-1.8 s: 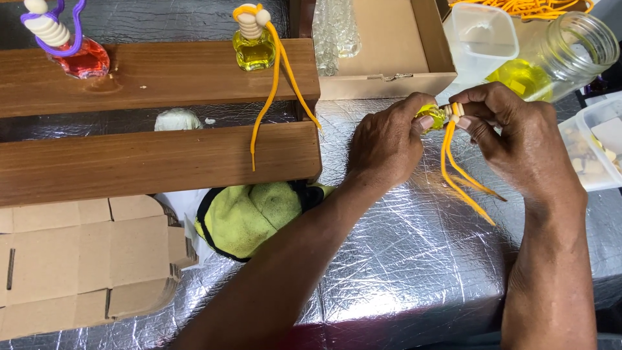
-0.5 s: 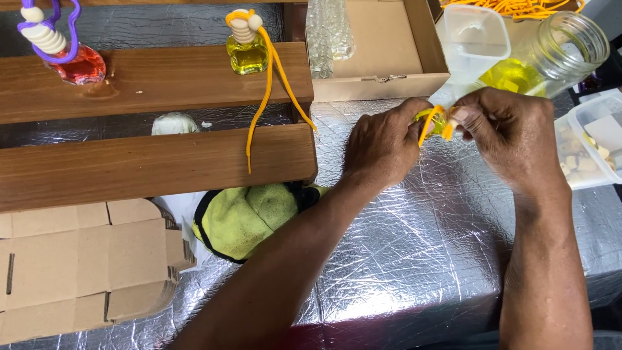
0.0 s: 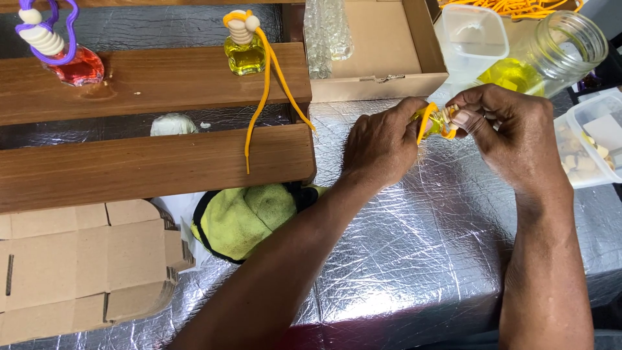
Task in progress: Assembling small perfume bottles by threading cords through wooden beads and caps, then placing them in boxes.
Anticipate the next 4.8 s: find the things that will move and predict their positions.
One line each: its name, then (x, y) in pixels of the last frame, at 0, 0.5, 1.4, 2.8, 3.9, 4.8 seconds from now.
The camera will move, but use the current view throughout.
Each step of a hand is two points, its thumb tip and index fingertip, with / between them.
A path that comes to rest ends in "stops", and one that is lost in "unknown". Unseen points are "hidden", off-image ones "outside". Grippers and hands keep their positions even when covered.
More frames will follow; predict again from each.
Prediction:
small yellow perfume bottle with wooden cap and orange cord: (436, 120) (433, 110) (436, 107) (426, 95) (441, 126) (445, 122)
left hand: (413, 124)/(425, 109) (413, 114)/(430, 92) (424, 107)/(441, 82) (419, 96)/(428, 68) (436, 136)/(435, 113) (436, 125)/(434, 107)
right hand: (458, 111)/(452, 109) (442, 118)/(452, 76) (460, 98)/(474, 55) (457, 101)/(467, 81) (460, 108)/(468, 131) (473, 112)/(465, 85)

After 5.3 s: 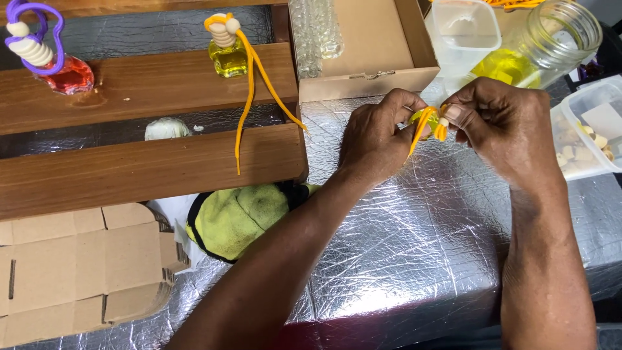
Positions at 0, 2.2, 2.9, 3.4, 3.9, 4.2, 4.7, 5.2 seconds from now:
small yellow perfume bottle with wooden cap and orange cord: (431, 122) (428, 121) (438, 119) (426, 121) (422, 119) (419, 122) (402, 105) (399, 106)
right hand: (444, 102)/(449, 115) (440, 97)/(434, 90) (427, 115)/(435, 91) (425, 123)/(425, 97) (426, 113)/(425, 101) (418, 113)/(426, 108) (404, 128)/(418, 109) (412, 127)/(417, 104)

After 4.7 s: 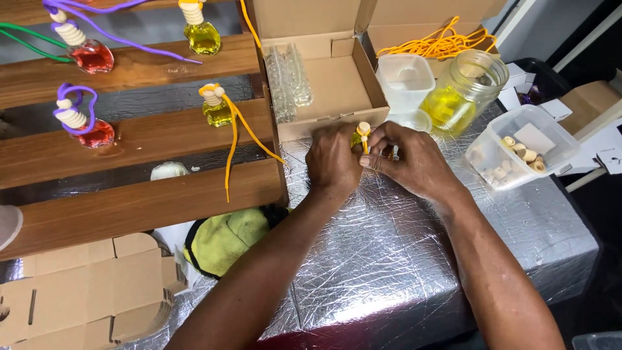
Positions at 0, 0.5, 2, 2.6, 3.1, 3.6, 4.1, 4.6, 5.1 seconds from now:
small folding cardboard box: (78, 294) (78, 294) (68, 301) (64, 299) (309, 254) (373, 135) (362, 147) (350, 159) (354, 177)
left hand: (357, 149)/(354, 133) (358, 148)/(354, 134) (167, 319)/(147, 262) (65, 308)/(92, 293) (287, 320)/(271, 288) (373, 157)/(304, 101) (334, 152)/(316, 111) (328, 145)/(320, 110) (332, 146)/(340, 136)
right hand: (361, 157)/(371, 141) (369, 156)/(371, 137) (383, 135)/(383, 129) (384, 133)/(384, 128) (414, 182)/(348, 188) (393, 133)/(394, 115) (375, 145)/(376, 98) (383, 133)/(376, 112) (386, 134)/(388, 123)

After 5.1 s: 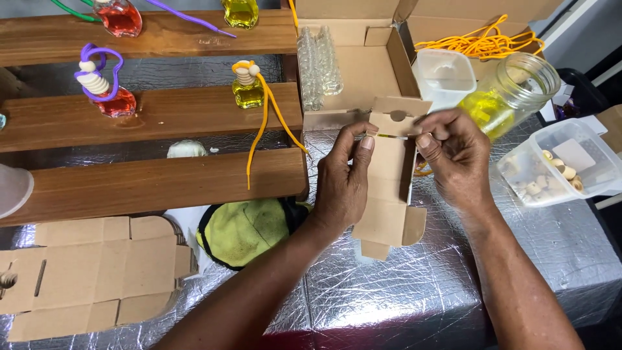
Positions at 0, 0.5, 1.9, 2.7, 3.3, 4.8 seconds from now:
small folding cardboard box: (388, 177) (386, 185) (388, 200) stops
left hand: (364, 141)/(372, 130) (359, 141)/(361, 132) (371, 153)/(363, 149) (369, 150)/(371, 139) (368, 149)/(370, 138) (376, 146)/(371, 148)
right hand: (422, 134)/(424, 122) (408, 142)/(396, 126) (405, 161)/(388, 130) (411, 210)/(389, 128) (390, 201)/(381, 124) (392, 195)/(383, 128)

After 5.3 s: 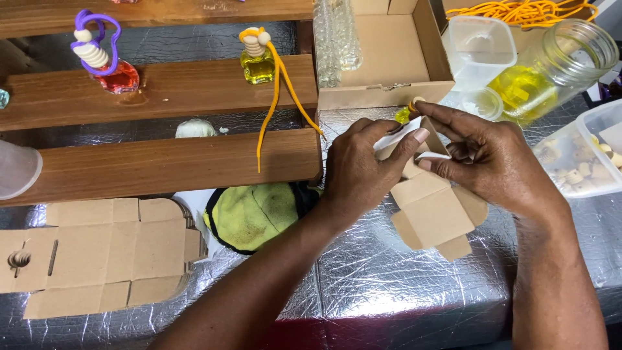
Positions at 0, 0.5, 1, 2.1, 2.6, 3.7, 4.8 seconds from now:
small yellow perfume bottle with wooden cap and orange cord: (406, 113) (406, 113) (406, 113) (425, 108) (416, 135) (382, 143) (382, 144)
small folding cardboard box: (426, 185) (435, 166) (407, 154) (419, 155) (409, 154) (406, 135) (391, 140)
left hand: (420, 134)/(406, 126) (385, 119)/(392, 107) (372, 144)/(375, 112) (372, 150)/(376, 124) (381, 128)/(378, 119) (366, 109)/(371, 115) (363, 108)/(366, 111)
right hand: (420, 166)/(415, 106) (460, 131)/(467, 87) (410, 147)/(410, 142) (439, 106)/(437, 93) (438, 132)/(436, 110) (419, 194)/(419, 142) (393, 122)/(401, 137)

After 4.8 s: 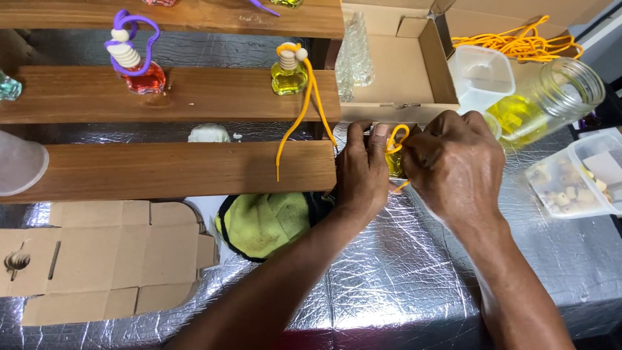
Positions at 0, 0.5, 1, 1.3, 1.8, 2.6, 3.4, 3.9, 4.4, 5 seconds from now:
small folding cardboard box: (404, 156) (412, 157) (415, 155) (410, 150) (426, 149) (416, 151) stops
left hand: (382, 124)/(380, 126) (391, 131)/(377, 127) (393, 135)/(375, 126) (392, 134)/(376, 127) (391, 132)/(374, 125) (401, 148)/(389, 126) (400, 149)/(388, 129) (400, 147)/(392, 137) stops
right hand: (408, 139)/(414, 153) (419, 153)/(418, 139) (430, 146)/(438, 141) (412, 156)/(409, 143) (461, 134)/(464, 121) (411, 203)/(417, 104) (412, 190)/(412, 131) (420, 184)/(411, 124) (422, 182)/(412, 125) (418, 179)/(413, 129)

